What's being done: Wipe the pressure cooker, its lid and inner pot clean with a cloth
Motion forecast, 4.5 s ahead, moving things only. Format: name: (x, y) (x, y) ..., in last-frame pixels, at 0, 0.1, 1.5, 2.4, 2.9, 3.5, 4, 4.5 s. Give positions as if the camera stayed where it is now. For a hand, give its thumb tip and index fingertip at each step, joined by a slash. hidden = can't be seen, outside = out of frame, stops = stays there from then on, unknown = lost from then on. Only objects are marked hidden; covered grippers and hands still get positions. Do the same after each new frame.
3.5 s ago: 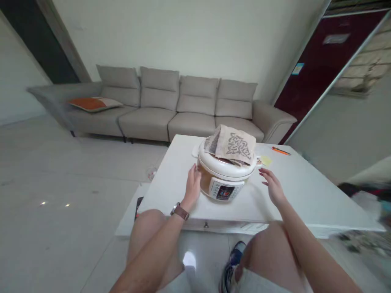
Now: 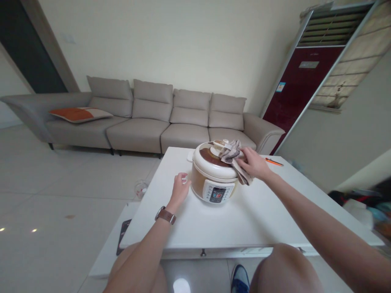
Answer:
beige patterned cloth: (235, 158) (235, 158) (222, 164) (233, 162) (201, 160) (230, 160) (217, 162) (232, 160)
left hand: (189, 181)/(187, 176) (188, 181)/(187, 176) (184, 179)/(186, 176) (187, 178)/(188, 178) (189, 179)/(191, 176) (191, 163)/(190, 155) (190, 170)/(191, 156) (192, 173)/(191, 156)
right hand: (237, 159)/(239, 152) (231, 163)/(236, 150) (225, 168)/(221, 157) (236, 165)/(234, 156) (208, 167)/(206, 159) (233, 162)/(231, 154) (223, 166)/(219, 156) (232, 163)/(231, 154)

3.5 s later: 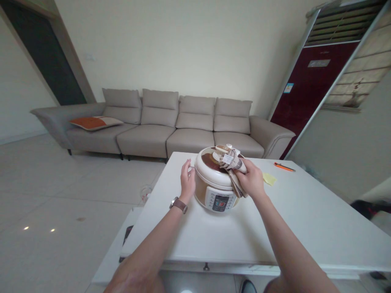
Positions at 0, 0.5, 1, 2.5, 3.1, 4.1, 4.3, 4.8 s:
beige patterned cloth: (233, 165) (219, 168) (235, 165) (229, 173) (230, 173) (242, 182) (245, 185) (239, 180)
left hand: (192, 169)/(191, 160) (192, 175)/(192, 161) (194, 179)/(193, 161) (193, 179)/(192, 162) (194, 180)/(192, 162) (207, 182)/(211, 179) (206, 187)/(213, 188) (218, 188)/(224, 184)
right hand: (236, 168)/(234, 159) (224, 172)/(221, 161) (235, 169)/(234, 160) (232, 176)/(230, 165) (233, 175)/(232, 165) unknown

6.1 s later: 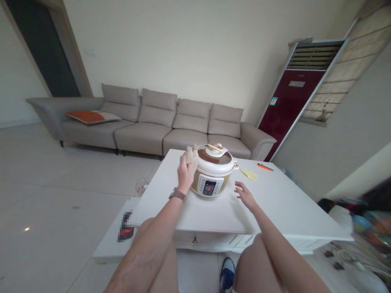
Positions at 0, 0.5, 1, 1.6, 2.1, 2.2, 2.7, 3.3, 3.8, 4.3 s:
beige patterned cloth: (192, 158) (192, 162) (197, 156) (195, 155) (202, 154) (204, 156) (204, 157) (182, 168) (198, 179) (202, 184)
left hand: (189, 162)/(191, 155) (192, 160)/(192, 153) (201, 163)/(203, 156) (199, 161)/(200, 154) (211, 158)/(214, 156) (219, 163)/(222, 160) (217, 164)/(219, 163) (177, 167)/(177, 164) (202, 186)/(199, 176) (212, 197)/(215, 190)
right hand: (236, 188)/(234, 183) (236, 188)/(234, 184) (238, 161)/(237, 156) (234, 168)/(232, 161) (240, 166)/(239, 161) (241, 166)/(240, 161) (243, 168)/(241, 163) (244, 170)/(242, 166) (241, 174)/(240, 170) (243, 178)/(242, 177)

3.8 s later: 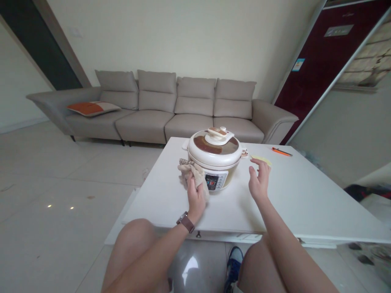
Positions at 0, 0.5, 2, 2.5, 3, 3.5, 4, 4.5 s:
beige patterned cloth: (194, 174) (201, 178) hidden (200, 182) (201, 182) (206, 186) (202, 181) (206, 183)
left hand: (199, 182)/(196, 171) (213, 194)/(217, 185) unknown
right hand: (250, 167)/(249, 162) (253, 173)/(251, 170) (253, 179)/(250, 177) (236, 162)/(233, 154) (235, 164)/(233, 153) stops

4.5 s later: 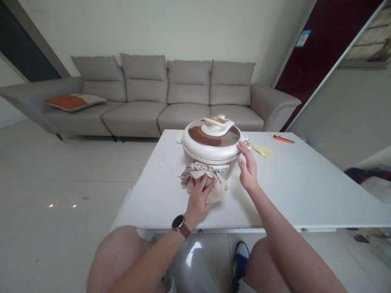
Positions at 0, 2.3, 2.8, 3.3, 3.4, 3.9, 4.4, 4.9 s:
beige patterned cloth: (205, 180) (205, 190) (215, 199) (242, 177) (229, 175) (203, 180) (203, 175) (202, 185)
right hand: (239, 159)/(237, 146) (232, 186)/(216, 187) (230, 199)/(227, 204) (235, 192)/(235, 184) (224, 190)/(222, 180) (199, 192)/(197, 191) (201, 187)/(195, 186) (199, 199)/(196, 197)

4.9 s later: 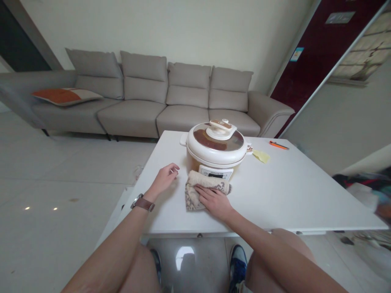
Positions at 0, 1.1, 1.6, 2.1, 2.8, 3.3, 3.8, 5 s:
beige patterned cloth: (205, 188) (244, 181) (223, 191) (222, 192) (221, 188) (220, 187) (206, 188) (235, 178)
left hand: (177, 173)/(180, 171) (181, 176)/(184, 175) (182, 177)/(185, 176) (187, 179)/(190, 180) (194, 189)/(200, 185) (193, 196)/(200, 188) unknown
right hand: (202, 202)/(199, 200) (239, 189)/(241, 176) (220, 200)/(217, 195) (221, 201)/(216, 196) (219, 200)/(217, 195) (217, 198)/(214, 194) (200, 199)/(199, 193) (231, 180)/(232, 183)

